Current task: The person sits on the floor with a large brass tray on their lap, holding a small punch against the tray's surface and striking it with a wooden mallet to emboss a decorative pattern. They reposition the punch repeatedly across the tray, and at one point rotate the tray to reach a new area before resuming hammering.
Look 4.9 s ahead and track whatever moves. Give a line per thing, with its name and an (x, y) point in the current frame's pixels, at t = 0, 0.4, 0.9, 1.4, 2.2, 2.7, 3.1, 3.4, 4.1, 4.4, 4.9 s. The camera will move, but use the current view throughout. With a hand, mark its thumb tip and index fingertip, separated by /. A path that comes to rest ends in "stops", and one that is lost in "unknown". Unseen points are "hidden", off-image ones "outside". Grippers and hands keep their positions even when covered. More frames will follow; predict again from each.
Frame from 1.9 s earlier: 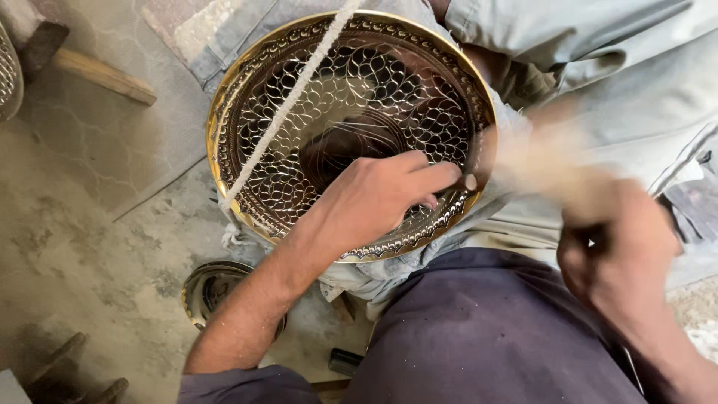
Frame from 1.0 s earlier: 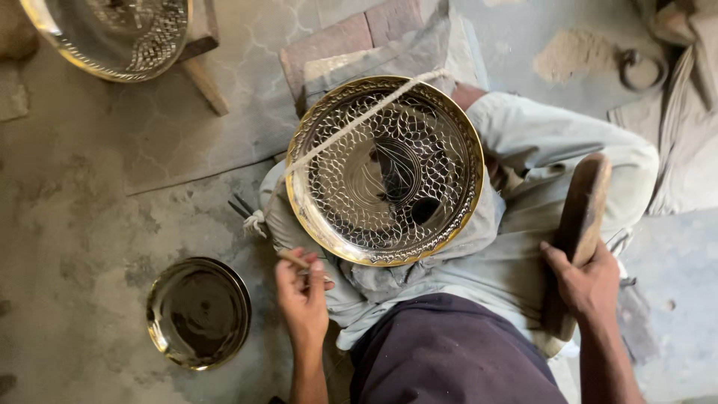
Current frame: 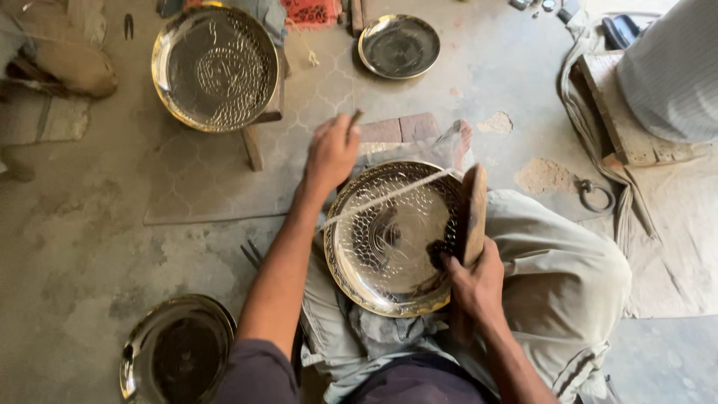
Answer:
large engraved brass tray: (398, 238) (412, 238) (409, 239) (414, 235) stops
small metal punch: (353, 121) (403, 134) (363, 132) (334, 278) (379, 284) (384, 290) (392, 290) (406, 282) (457, 306) (457, 322) (442, 292)
wooden mallet stick: (469, 247) (476, 257) (479, 265) (572, 310) (493, 250) (473, 239) (482, 237) (495, 248) (536, 349) (527, 382) (550, 362)
left hand: (368, 109)/(359, 112) (429, 127)/(424, 119) (381, 119)/(374, 120) (352, 278)/(339, 269) (400, 284)/(385, 287) (402, 289)/(388, 292) (408, 288)/(392, 288) (418, 292)/(407, 276) (433, 303)/(449, 302) (442, 318)/(453, 316) (429, 305)/(436, 285)
right hand: (446, 250)/(468, 230) (450, 263)/(474, 251) (457, 270)/(476, 258) (542, 308)/(555, 308) (493, 270)/(493, 229) (464, 252)/(442, 217) (474, 245)/(452, 214) (512, 264)/(496, 225) (513, 375)/(536, 348) (519, 402)/(537, 373) (533, 379)/(558, 358)

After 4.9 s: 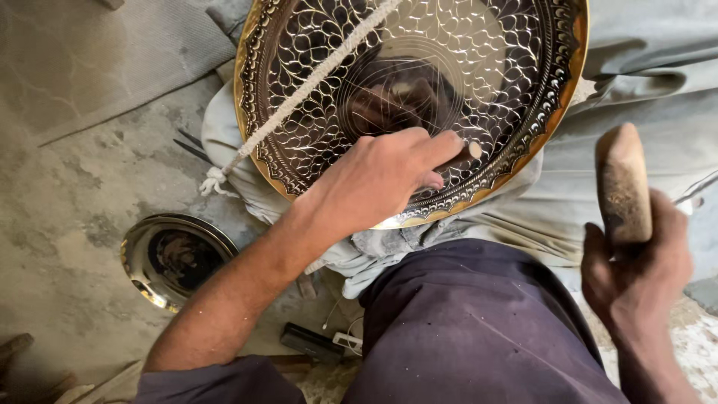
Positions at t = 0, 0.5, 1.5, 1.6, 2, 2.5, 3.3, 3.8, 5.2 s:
small metal punch: (466, 154) (479, 166) (374, 189) (376, 218) (380, 206) (383, 206) (464, 149) (489, 185) (356, 167)
wooden mallet stick: (625, 202) (587, 184) (479, 134) (471, 155) (504, 135) (491, 138) (637, 132) (574, 225) (621, 143)
left hand: (445, 176)/(454, 145) (441, 172)/(466, 157) (395, 180)/(373, 181) (389, 185)/(375, 183) (392, 179)/(374, 177) (401, 178)/(375, 174) (443, 169)/(460, 143) (456, 184)/(479, 174) (396, 165)/(378, 154)
right hand: (592, 224)/(641, 197) (572, 205)/(608, 165) (531, 126)/(476, 67) (521, 144)/(463, 80) (575, 132)/(523, 62) (540, 121)/(462, 66) (594, 190)/(627, 132) (558, 251)/(592, 212) (604, 186)/(620, 128)

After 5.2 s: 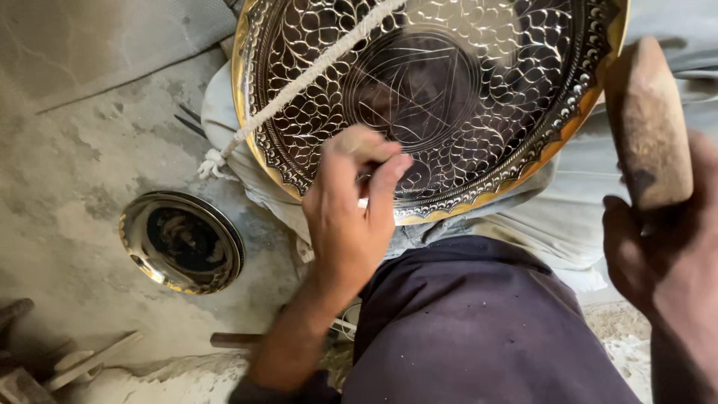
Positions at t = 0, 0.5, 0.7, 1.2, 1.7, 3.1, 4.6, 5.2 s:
small metal punch: (365, 157) (376, 194) (385, 184) (411, 153) (488, 134) (352, 144) (373, 163) (369, 180)
wooden mallet stick: (651, 146) (485, 123) (404, 151) (569, 101) (696, 162) (643, 95) (557, 109) (561, 131)
left hand: (407, 157)/(388, 145) (392, 168)/(375, 166) (395, 179)/(390, 173) (430, 160)/(410, 148) (449, 148)/(469, 125) (386, 138)/(365, 130) (397, 151)/(374, 139) (389, 163)/(362, 163)
right hand: (625, 191)/(653, 130) (594, 135)/(518, 28) (530, 146)/(432, 38) (643, 128)/(609, 36) (615, 202)/(671, 136) (603, 164)/(657, 79) (578, 116)/(551, 51) (553, 139)/(501, 47)

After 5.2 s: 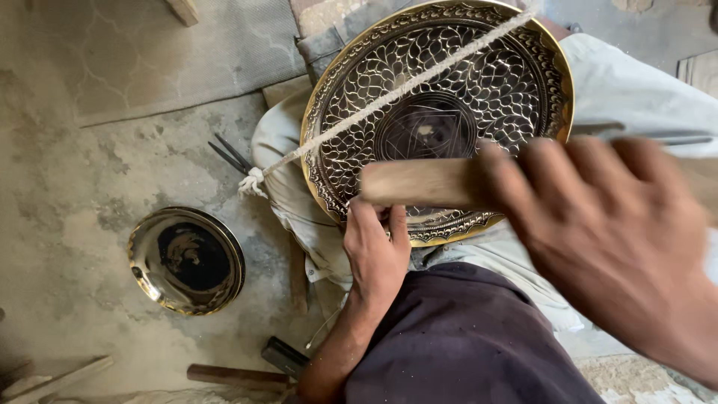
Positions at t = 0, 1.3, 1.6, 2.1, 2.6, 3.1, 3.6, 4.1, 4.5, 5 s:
small metal punch: (383, 215) (330, 234) (398, 172) (526, 180) (509, 171) (508, 174) (517, 216) (513, 174) (498, 166) (471, 168)
wooden mallet stick: (533, 183) (641, 238) (651, 231) (627, 238) (606, 187) (626, 198) (596, 273) (594, 226) (588, 199) (527, 188)
left hand: (400, 203)/(378, 201) (352, 234)/(335, 220) (421, 183)/(413, 154) (491, 188)/(525, 170) (485, 176)/(516, 158) (479, 181)/(506, 168) (489, 203)/(516, 205) (484, 186)/(508, 164) (471, 173)/(494, 168) (426, 188)/(413, 188)
right hand: (528, 189)/(494, 126) (591, 244)/(601, 241) (601, 232)/(612, 229) (587, 273)/(628, 250) (611, 209)/(641, 185) (626, 239)/(643, 202) (552, 284)/(591, 262) (593, 251)/(620, 216) (597, 220)/(628, 192) (608, 203)/(570, 132)

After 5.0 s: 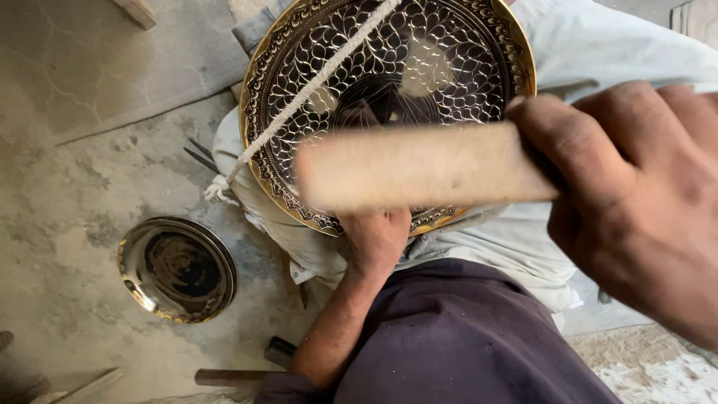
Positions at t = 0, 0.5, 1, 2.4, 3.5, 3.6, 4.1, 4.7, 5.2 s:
small metal punch: (443, 148) (416, 152) (490, 184) (425, 151) (384, 168) (403, 170) (467, 175) (410, 149) (416, 154)
wooden mallet stick: (494, 165) (566, 112) (594, 224) (580, 114) (512, 112) (531, 131) (546, 205) (585, 180) (582, 114)
left hand: (401, 174)/(387, 175) (433, 163)/(424, 143) (461, 180)/(482, 174) (426, 162)/(428, 138) (407, 175)/(396, 171) (418, 174)/(403, 163) (433, 181)/(459, 168) (424, 169)/(416, 137) (421, 169)/(419, 142)
right hand: (582, 174)/(532, 99) (610, 135)/(582, 96) (558, 249)/(575, 221) (604, 167)/(581, 108) (594, 158)/(541, 95) (599, 155)/(559, 102) (562, 232)/(577, 197) (604, 202)/(607, 161) (580, 147)/(558, 114)

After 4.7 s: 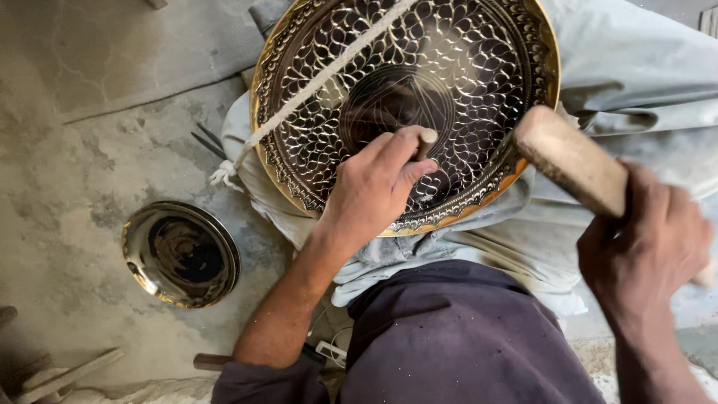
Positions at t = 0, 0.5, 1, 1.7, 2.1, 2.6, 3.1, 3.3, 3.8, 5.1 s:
small metal punch: (425, 144) (431, 149) (383, 216) (389, 185) (460, 173) (487, 217) (404, 159) (407, 160) (380, 204) (466, 175)
wooden mallet stick: (606, 185) (612, 115) (469, 163) (481, 124) (581, 185) (547, 255) (640, 127) (649, 103) (500, 150) (610, 166)
left hand: (439, 165)/(433, 132) (435, 165)/(435, 137) (397, 187)/(389, 180) (417, 179)/(399, 173) (443, 175)/(462, 158) (466, 206)/(476, 200) (419, 171)/(406, 146) (420, 172)/(410, 152) (400, 182)/(385, 179) (449, 192)/(462, 171)
right hand: (624, 209)/(631, 166) (606, 150)/(586, 114) (529, 176)/(474, 116) (575, 152)/(510, 89) (616, 206)/(624, 167) (544, 282)/(569, 254) (617, 183)/(658, 139) (566, 163)/(597, 113) (573, 165)/(520, 107) (607, 218)/(596, 176)

